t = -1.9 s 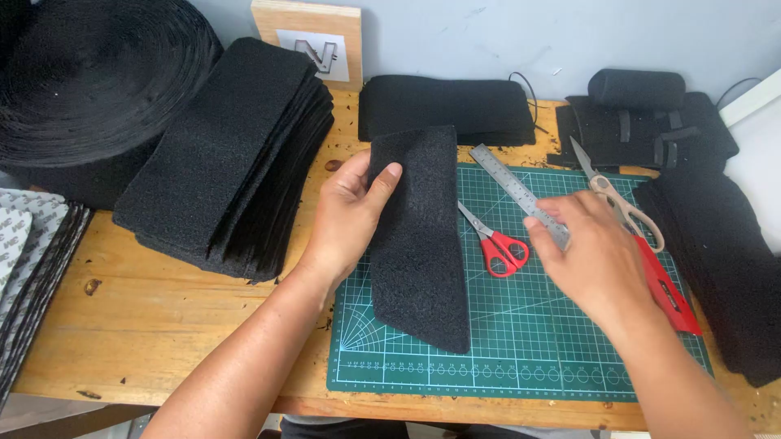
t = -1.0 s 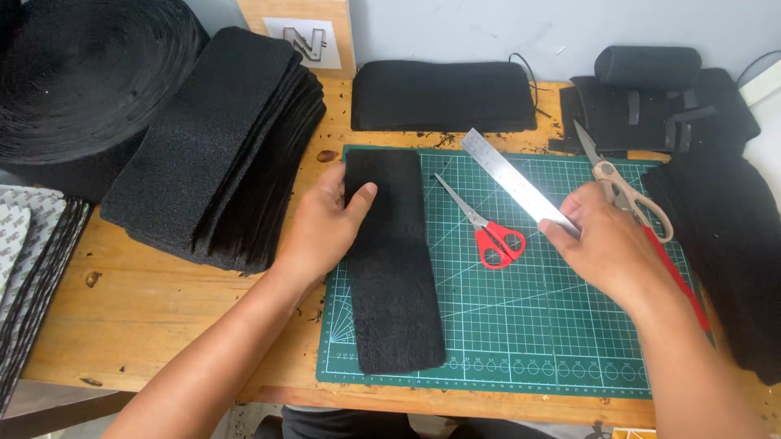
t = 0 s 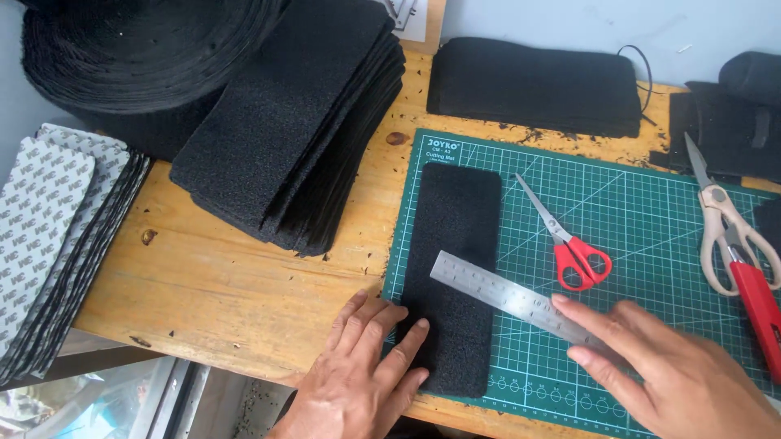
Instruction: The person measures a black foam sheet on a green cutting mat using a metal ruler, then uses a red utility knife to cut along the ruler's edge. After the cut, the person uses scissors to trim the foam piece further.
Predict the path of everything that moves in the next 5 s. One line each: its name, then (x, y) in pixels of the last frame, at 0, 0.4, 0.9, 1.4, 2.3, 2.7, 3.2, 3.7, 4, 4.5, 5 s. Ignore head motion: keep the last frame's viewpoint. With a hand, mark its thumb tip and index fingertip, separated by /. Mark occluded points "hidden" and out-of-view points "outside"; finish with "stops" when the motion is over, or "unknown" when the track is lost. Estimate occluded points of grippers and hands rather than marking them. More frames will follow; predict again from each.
black foam sheet: (453, 268) (455, 240) (447, 244) (447, 244) (447, 244) (447, 244) (447, 244) (447, 244) (449, 245) (435, 355) (434, 366)
metal ruler: (622, 349) (625, 363) (616, 374) (599, 374) (598, 371) (597, 371) (602, 375) (602, 376) (638, 364) (655, 352) (629, 356)
left hand: (429, 371)/(426, 324) (399, 332)/(415, 288) (372, 337)/(399, 307) (375, 376)/(381, 347) (377, 370)/(381, 338) (381, 374)/(382, 341) (375, 377)/(388, 343) (380, 367)/(385, 338) (411, 308)/(410, 263) (459, 397)/(457, 344) (451, 373)/(445, 327)
right hand: (584, 364)/(557, 297) (594, 378)/(569, 314) (583, 396)/(560, 336) (561, 398)/(538, 342) (553, 394)/(526, 343) (541, 394)/(515, 342) (536, 394)/(505, 335) (532, 392)/(508, 337) (592, 388)/(579, 319) (613, 361)/(605, 306) (578, 367)/(558, 310)

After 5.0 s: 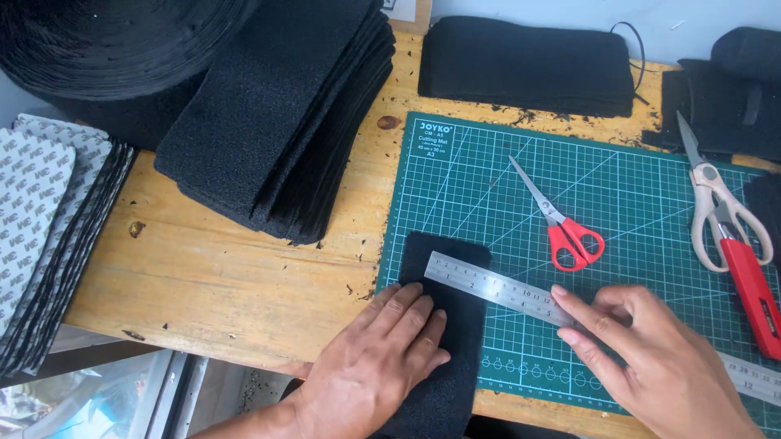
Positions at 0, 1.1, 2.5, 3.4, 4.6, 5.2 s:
metal ruler: (625, 334) (605, 301) (601, 300) stops
left hand: (450, 357)/(444, 312) (449, 349)/(425, 300) stops
right hand: (575, 347)/(555, 292) (555, 323)/(528, 272) (544, 318)/(522, 272) (545, 321)/(520, 271) stops

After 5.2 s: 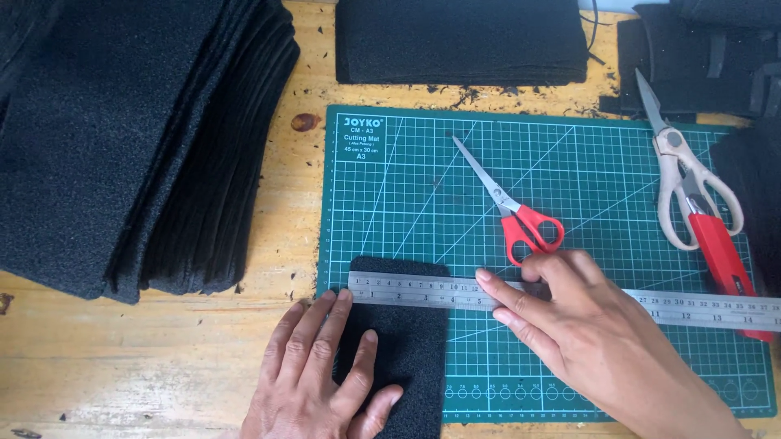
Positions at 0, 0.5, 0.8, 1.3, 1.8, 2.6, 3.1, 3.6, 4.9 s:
black foam sheet: (394, 380) (394, 380) (394, 380) (394, 380) (390, 306) (393, 250) stops
metal ruler: (566, 300) (567, 301) (567, 301) (569, 304) (620, 288) (579, 306) (565, 312) (565, 314) (563, 321)
left hand: (404, 393)/(374, 336) (404, 392)/(375, 335) (403, 391)/(375, 336) (404, 394)/(376, 337) (405, 299)/(366, 240) (360, 424)/(342, 364) (359, 428)/(339, 363) (361, 423)/(340, 363) (368, 413)/(349, 357)
right hand: (508, 327)/(476, 273) (506, 327)/(475, 276) (507, 328)/(475, 277) (510, 321)/(483, 274) (553, 284)/(539, 242) (527, 325)/(502, 283) (516, 336)/(486, 291) (518, 339)/(484, 293) (507, 348)/(475, 299)

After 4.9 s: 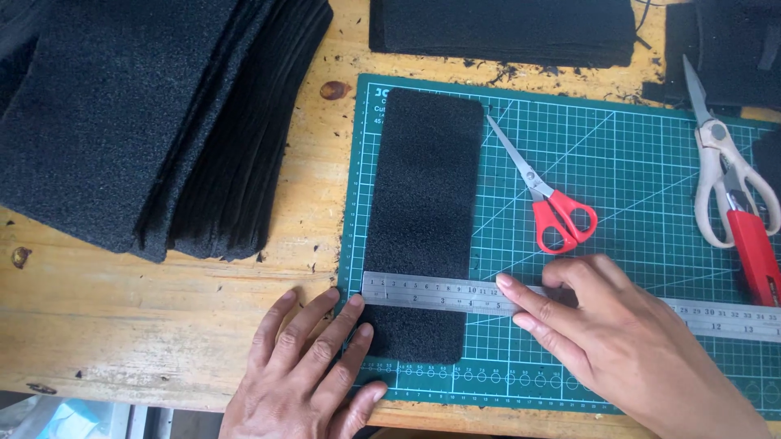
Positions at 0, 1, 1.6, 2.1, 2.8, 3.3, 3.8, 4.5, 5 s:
metal ruler: (593, 309) (587, 305) (589, 306) (591, 307) (592, 305) (639, 329) (599, 357) (594, 353) (589, 359)
left hand: (390, 387)/(373, 331) (387, 391)/(369, 335) (390, 390)/(372, 334) (390, 388)/(372, 334) (388, 388)/(371, 333) (383, 402)/(363, 329) (375, 402)/(348, 334) (379, 405)/(351, 350) (384, 402)/(356, 354)
right hand: (531, 333)/(501, 282) (537, 329)/(505, 280) (532, 335)/(497, 278) (530, 332)/(496, 281) (529, 331)/(497, 279) (581, 350)/(558, 293) (547, 383)/(519, 327) (547, 387)/(511, 324) (533, 396)/(503, 328)

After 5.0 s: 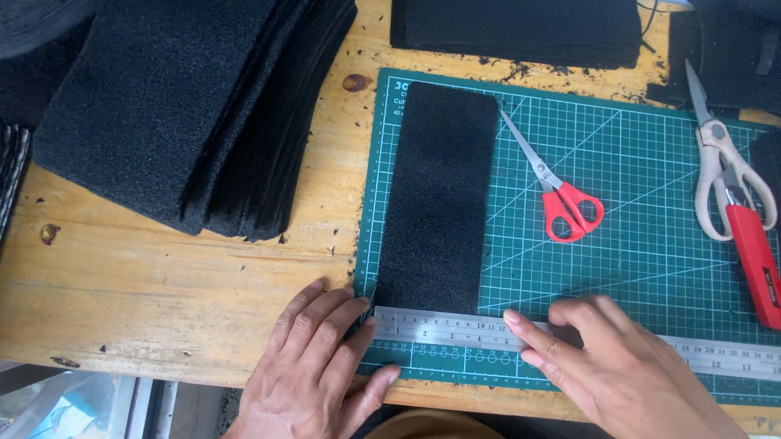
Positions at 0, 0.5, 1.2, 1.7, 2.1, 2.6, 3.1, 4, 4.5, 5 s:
black foam sheet: (438, 207) (438, 207) (438, 207) (441, 211) (448, 259) (474, 322) (572, 268) (580, 246) stops
metal ruler: (597, 344) (600, 344) (674, 330) (675, 287) (591, 275) (705, 286) (699, 296) (646, 290) (617, 286) (585, 275)
red-handled scissors: (553, 184) (553, 184) (553, 184) (553, 184) (521, 161) (540, 148) (568, 125) (446, 126) stops
left hand: (404, 375)/(378, 329) (405, 374)/(379, 328) (411, 311)/(406, 253) (462, 273)/(462, 200) (472, 324)/(467, 247) (503, 402)/(493, 320) (595, 326)/(585, 259) (540, 220)/(533, 135) (567, 264)/(575, 183) (564, 253)/(589, 192)
right hand: (542, 380)/(514, 314) (540, 372)/(512, 314) (629, 335)/(630, 275) (624, 295)/(652, 250) (539, 253)/(551, 192) (702, 275)/(691, 224) (700, 290)/(713, 217) (592, 299)/(659, 224) (619, 270)/(646, 215) (587, 253)/(619, 213)

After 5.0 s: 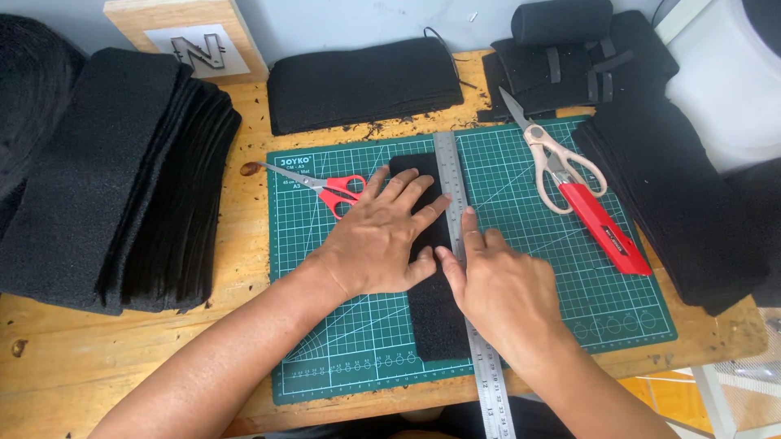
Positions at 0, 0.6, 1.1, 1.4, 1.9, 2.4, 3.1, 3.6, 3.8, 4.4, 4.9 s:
metal ruler: (469, 271) (465, 265) (466, 260) (472, 254) (500, 247) stops
left hand: (431, 257)/(445, 204) (458, 248)/(445, 197) (462, 243)/(447, 186) (468, 238)/(451, 182) (476, 241)/(448, 180) (475, 240)/(450, 181) (416, 218)/(420, 180) (414, 221)/(414, 173) (413, 223)/(412, 176) (428, 239)/(412, 172) (426, 239)/(411, 174)
right hand: (444, 252)/(471, 215) (479, 396)/(508, 334) (482, 397)/(497, 344) (493, 391)/(509, 332) (539, 343)/(543, 299) (495, 367)/(472, 330) (476, 382)/(462, 342) (466, 385)/(451, 346) (463, 385)/(448, 348) (449, 400)/(448, 348) (449, 399)/(448, 348)

